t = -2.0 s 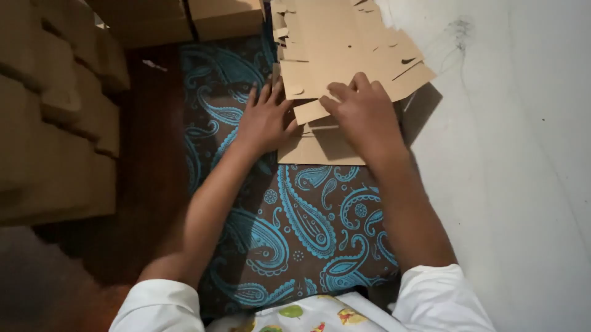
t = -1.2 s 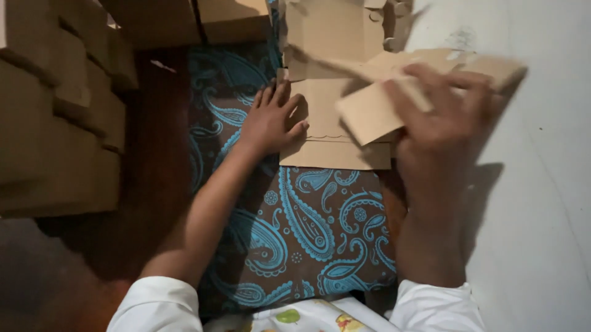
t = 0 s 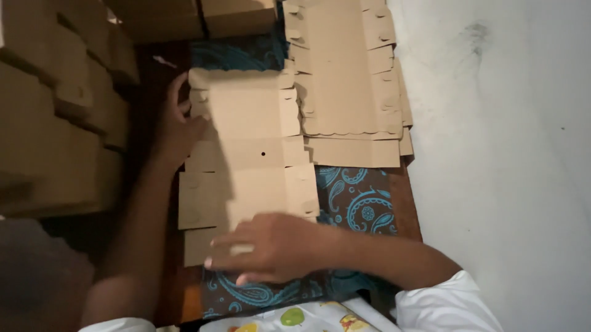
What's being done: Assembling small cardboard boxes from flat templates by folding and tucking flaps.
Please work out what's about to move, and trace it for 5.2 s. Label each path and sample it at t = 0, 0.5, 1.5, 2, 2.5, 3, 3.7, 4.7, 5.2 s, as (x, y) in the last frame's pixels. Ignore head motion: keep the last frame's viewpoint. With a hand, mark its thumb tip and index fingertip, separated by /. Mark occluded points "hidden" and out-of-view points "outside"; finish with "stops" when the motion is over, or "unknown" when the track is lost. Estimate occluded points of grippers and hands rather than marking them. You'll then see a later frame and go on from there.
brown cardboard box template: (248, 164) (234, 159) (276, 169) (273, 171) (274, 169) (275, 162) (277, 162) (274, 165) (275, 169)
left hand: (207, 117)/(189, 73) (185, 115)/(162, 67) (263, 128)/(243, 83) (262, 137)/(257, 99) (253, 125)/(257, 107) (265, 125)/(255, 111) (247, 125)/(240, 103) (231, 94)/(230, 88) (234, 101)/(244, 104)
right hand: (236, 282)/(210, 265) (302, 141)/(299, 126) (295, 116)/(288, 74) (299, 105)/(288, 97) (305, 105)/(303, 101) (305, 102)/(302, 100) (305, 107)/(305, 96) (294, 90)/(290, 76) (303, 99)/(292, 69)

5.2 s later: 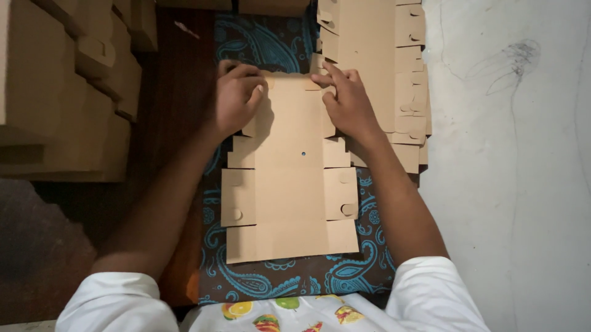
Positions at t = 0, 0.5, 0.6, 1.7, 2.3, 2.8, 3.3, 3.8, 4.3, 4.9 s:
brown cardboard box template: (290, 162) (291, 161) (291, 161) (289, 152) stops
left hand: (258, 86)/(267, 90) (255, 92)/(284, 80) (258, 95)/(271, 87) (245, 85)/(251, 71) (258, 104)/(263, 95) (255, 106)/(257, 88) (249, 140)/(244, 130) (255, 143)/(258, 140) (253, 148)/(258, 143) (233, 164)/(231, 140)
right hand: (330, 94)/(324, 62) (328, 107)/(308, 79) (330, 106)/(314, 78) (342, 85)/(345, 58) (314, 113)/(309, 105) (330, 110)/(320, 90) (337, 137)/(342, 122) (322, 140)/(317, 134) (321, 156)/(316, 133) (345, 178)/(342, 141)

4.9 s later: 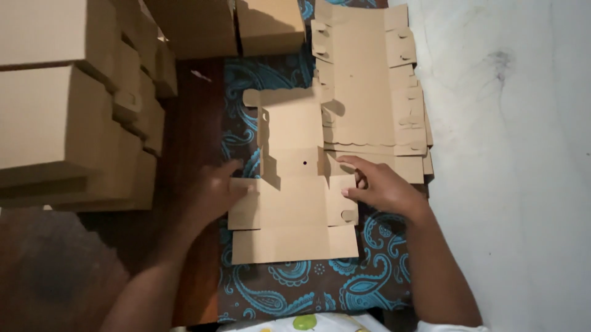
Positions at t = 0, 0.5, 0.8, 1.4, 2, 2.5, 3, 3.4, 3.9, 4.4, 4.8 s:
brown cardboard box template: (293, 171) (292, 171) (291, 172) (290, 171) (291, 171) (286, 138) (283, 132) stops
left hand: (243, 188)/(241, 167) (271, 200)/(273, 193) (269, 197)/(266, 192) (259, 207)/(260, 196) (262, 228)/(268, 190) (262, 191)/(264, 166) (251, 189)/(260, 188) (235, 201)/(237, 198) (244, 192)/(240, 193) (270, 206)/(277, 187) (270, 212)/(280, 179)
right hand: (347, 193)/(342, 158) (330, 196)/(319, 183) (318, 199)/(320, 183) (323, 206)/(319, 190) (328, 224)/(316, 188) (341, 195)/(328, 177) (322, 195)/(319, 185) (319, 200)/(313, 193) (321, 200)/(315, 190) (320, 200)/(313, 190) (326, 201)/(312, 189)

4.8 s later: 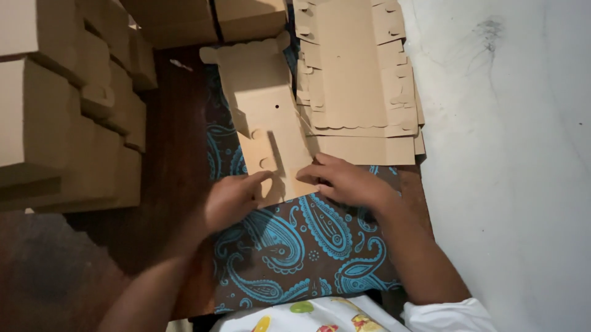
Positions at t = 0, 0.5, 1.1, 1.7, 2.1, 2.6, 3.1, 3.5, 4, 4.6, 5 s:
brown cardboard box template: (266, 120) (267, 123) (267, 135) (261, 123) (260, 130) (259, 132) (270, 134) (282, 141) (281, 144) (275, 145) (272, 148)
left hand: (261, 203)/(270, 168) (258, 200)/(252, 199) (260, 108)/(254, 72) (236, 120)/(220, 89) (234, 132)/(214, 96) (229, 133)/(212, 87) (262, 93)/(251, 49) (241, 94)/(248, 64) (256, 107)/(253, 94) (301, 194)/(299, 156) (316, 194)/(310, 157)
right hand: (317, 188)/(302, 177) (328, 182)/(313, 169) (266, 97)/(258, 75) (291, 103)/(290, 78) (283, 54)/(282, 41) (282, 41)/(274, 29) (312, 54)/(294, 50) (307, 60)/(296, 51) (313, 84)/(300, 85) (299, 82)/(289, 76) (302, 101)/(289, 96)

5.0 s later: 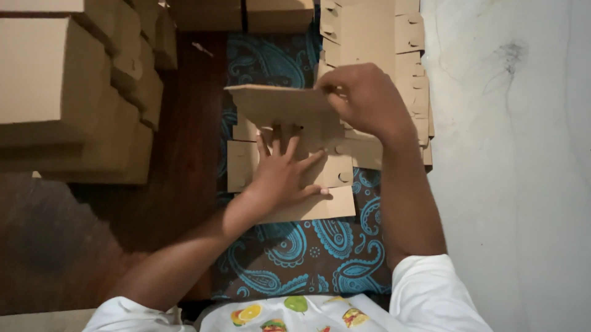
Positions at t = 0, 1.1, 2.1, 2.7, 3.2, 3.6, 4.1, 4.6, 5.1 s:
brown cardboard box template: (290, 136) (282, 173) (276, 174) (294, 146) (298, 129) (295, 129) (295, 126) (285, 95) (281, 95)
left hand: (326, 188)/(324, 151) (280, 156)/(285, 133) (254, 121)/(258, 107) (249, 95)/(252, 95) (272, 132)/(284, 117) (264, 122)/(277, 104) (257, 113)/(264, 94) (226, 98)/(236, 88) (258, 104)/(247, 74)
right hand: (328, 94)/(316, 87) (300, 188)/(288, 149) (303, 164)/(296, 159) (331, 86)/(319, 78) (309, 227)/(280, 174) (313, 222)/(287, 185) (313, 192)/(308, 185) (320, 79)/(316, 59) (288, 118)/(292, 94)

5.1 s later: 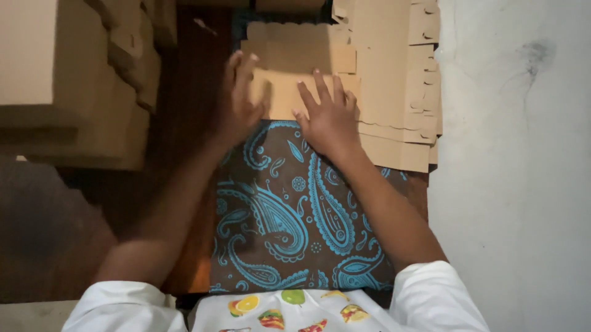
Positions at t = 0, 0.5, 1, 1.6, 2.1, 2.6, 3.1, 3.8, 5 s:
brown cardboard box template: (289, 83) (293, 75) (290, 75) (294, 77) (297, 77) (310, 100) (304, 105) (306, 107) (308, 114)
left hand: (265, 91)/(254, 58) (292, 121)/(285, 76) (283, 111)/(277, 85) (287, 112)/(272, 63) (293, 104)/(277, 73) (280, 154)/(286, 140) (266, 162)/(267, 151) (264, 162)/(265, 148) (316, 165)/(323, 160)
right hand: (295, 108)/(301, 82) (297, 86)/(306, 42) (298, 82)/(300, 28) (305, 53)/(304, 39) (307, 67)/(301, 59) (343, 160)/(320, 138) (354, 159)/(336, 141) (364, 149)/(360, 119) (355, 171)/(354, 165)

